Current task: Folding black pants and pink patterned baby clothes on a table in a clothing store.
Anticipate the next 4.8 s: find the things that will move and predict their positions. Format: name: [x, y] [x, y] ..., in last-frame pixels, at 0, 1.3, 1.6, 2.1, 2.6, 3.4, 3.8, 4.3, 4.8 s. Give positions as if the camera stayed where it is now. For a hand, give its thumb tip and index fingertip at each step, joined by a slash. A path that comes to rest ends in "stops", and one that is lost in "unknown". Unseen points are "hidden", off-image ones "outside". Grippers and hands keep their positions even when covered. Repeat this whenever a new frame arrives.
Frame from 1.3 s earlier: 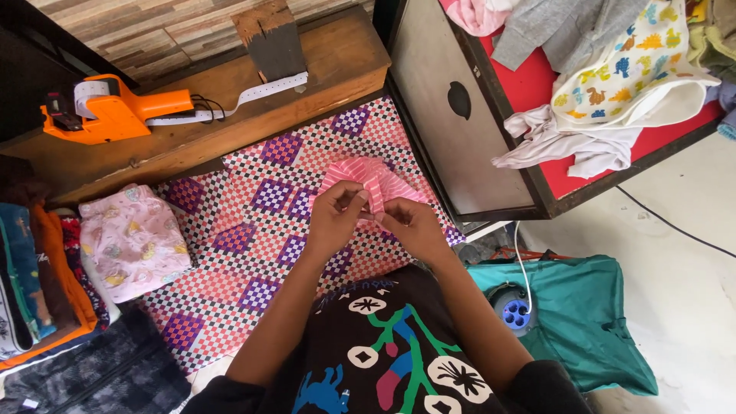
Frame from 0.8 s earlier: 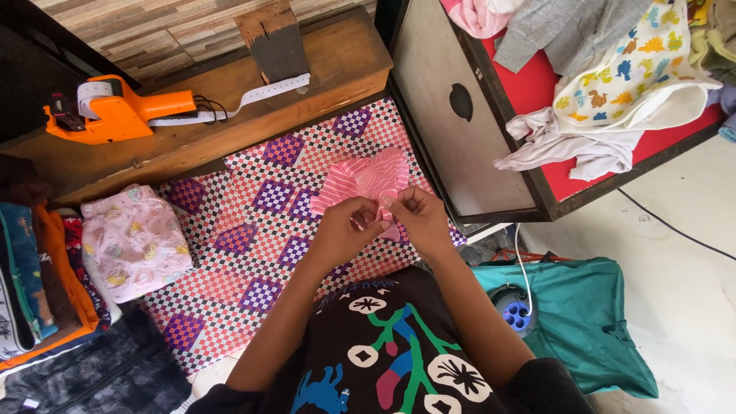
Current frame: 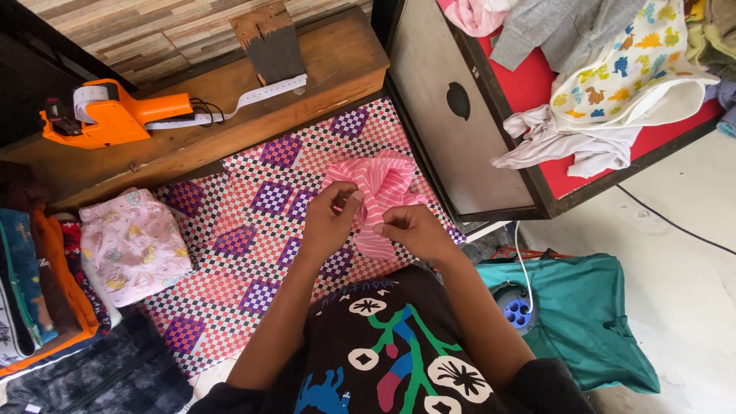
pink striped baby garment: [373, 195] [365, 187] [366, 188] [368, 189] [367, 187] [367, 190] [365, 195] [355, 188] [368, 192]
left hand: [357, 195]/[361, 193] [382, 231]/[380, 216] [366, 222]/[365, 216] [340, 217]/[340, 215] [346, 216]/[350, 209] [352, 226]/[350, 222] [347, 248]/[353, 243] [362, 212]/[359, 192] [349, 197]/[354, 189]
right hand: [380, 231]/[382, 231] [375, 229]/[384, 226] [378, 229]/[386, 224] [397, 214]/[401, 209] [390, 210]/[390, 205] [385, 217]/[382, 206] [371, 252]/[371, 246] [383, 188]/[392, 173] [411, 200]/[418, 190]

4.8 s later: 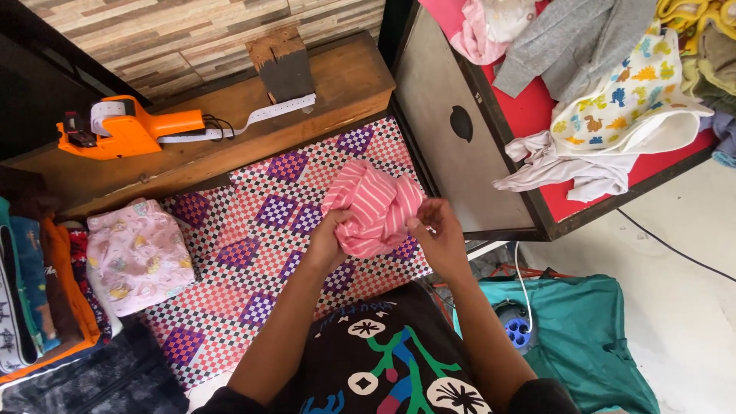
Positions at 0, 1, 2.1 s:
pink striped baby garment: [373, 208] [383, 222] [363, 225]
left hand: [353, 213]/[359, 205] [378, 246]/[378, 230] [327, 210]/[329, 211]
right hand: [414, 218]/[422, 208] [389, 256]/[393, 221] [424, 210]/[426, 212]

